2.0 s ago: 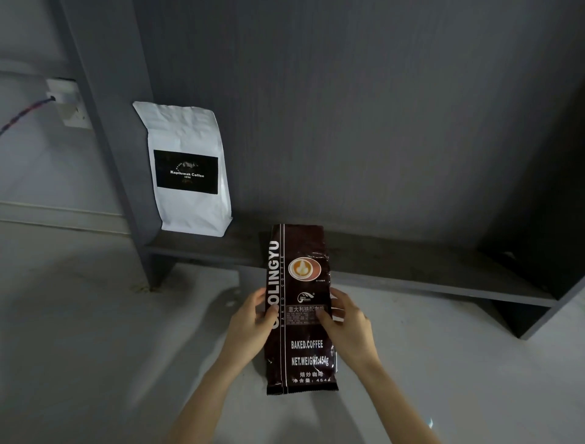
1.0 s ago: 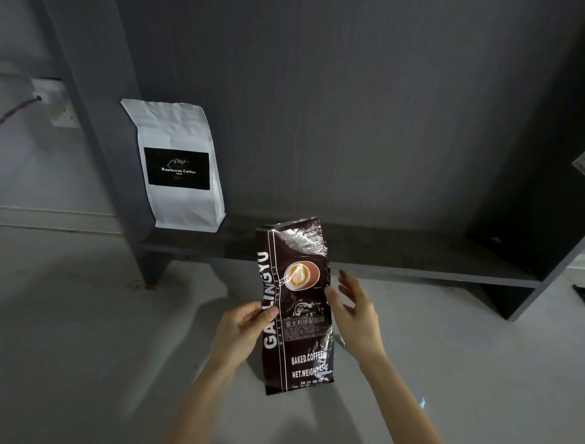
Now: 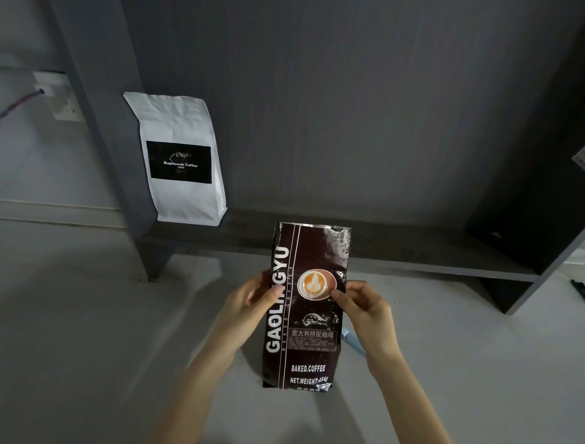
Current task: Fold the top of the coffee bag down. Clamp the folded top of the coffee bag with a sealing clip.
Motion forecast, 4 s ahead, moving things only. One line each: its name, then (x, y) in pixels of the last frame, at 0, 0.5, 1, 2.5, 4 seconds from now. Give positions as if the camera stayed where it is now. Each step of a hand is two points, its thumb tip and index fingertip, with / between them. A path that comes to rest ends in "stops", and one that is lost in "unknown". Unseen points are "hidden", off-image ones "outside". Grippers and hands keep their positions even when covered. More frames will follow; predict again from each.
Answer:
dark brown coffee bag: (305, 308) (307, 314) (306, 328) (306, 334) (304, 330)
light blue sealing clip: (355, 343) (355, 343) (355, 343) (355, 343) (373, 360)
left hand: (282, 285)/(285, 270) (285, 279)/(289, 273) (277, 278)/(290, 274) (286, 306)/(292, 294) (278, 303)/(279, 287)
right hand: (333, 293)/(335, 293) (336, 295)/(339, 294) (353, 283)/(343, 282) (336, 303)/(338, 299) (372, 365)/(361, 347)

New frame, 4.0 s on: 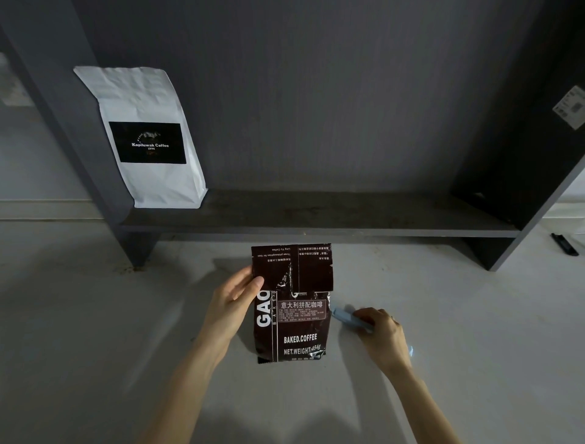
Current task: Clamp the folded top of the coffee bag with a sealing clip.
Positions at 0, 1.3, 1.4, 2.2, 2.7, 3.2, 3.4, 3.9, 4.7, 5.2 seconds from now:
light blue sealing clip: (363, 325) (313, 271) (312, 271) (302, 274) (306, 270) (310, 271) (314, 269) (326, 244) (293, 265) (288, 265)
left hand: (265, 279)/(265, 263) (270, 258)/(279, 252) (268, 257)/(279, 251) (259, 252)/(270, 251) (255, 249)/(268, 248) (254, 248)/(266, 245) (261, 254)/(263, 238) (266, 278)/(262, 245) (267, 283)/(265, 264) (265, 283)/(266, 268)
right hand: (363, 330)/(352, 314) (308, 275)/(295, 260) (309, 276)/(296, 259) (302, 279)/(293, 263) (322, 282)/(320, 267) (349, 289)/(342, 274) (354, 280)/(349, 262) (370, 256)/(367, 246) (336, 258)/(333, 248) (332, 259)/(330, 253)

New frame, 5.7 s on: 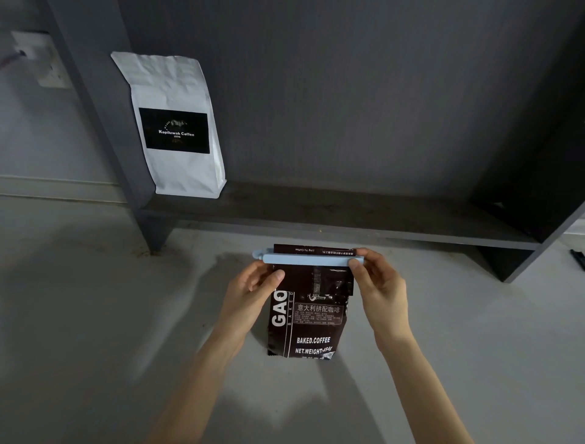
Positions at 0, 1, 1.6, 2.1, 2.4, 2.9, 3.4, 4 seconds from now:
dark brown coffee bag: (309, 301) (310, 303) (309, 303) (308, 299) (308, 299) (300, 280) (270, 181) (254, 157)
light blue sealing clip: (309, 260) (308, 260) (308, 261) (306, 253) (306, 253) (299, 237) (262, 129) (250, 111)
left hand: (285, 273)/(285, 259) (277, 257)/(278, 257) (275, 258)/(276, 258) (285, 286)/(274, 254) (285, 304)/(288, 284) (279, 285)/(280, 266) (244, 181)/(242, 161) (232, 148)/(227, 140)
right hand: (351, 259)/(349, 252) (353, 261)/(353, 256) (352, 262)/(352, 256) (339, 279)/(347, 252) (336, 297)/(340, 274) (330, 276)/(334, 260) (298, 168)/(301, 151) (271, 157)/(285, 131)

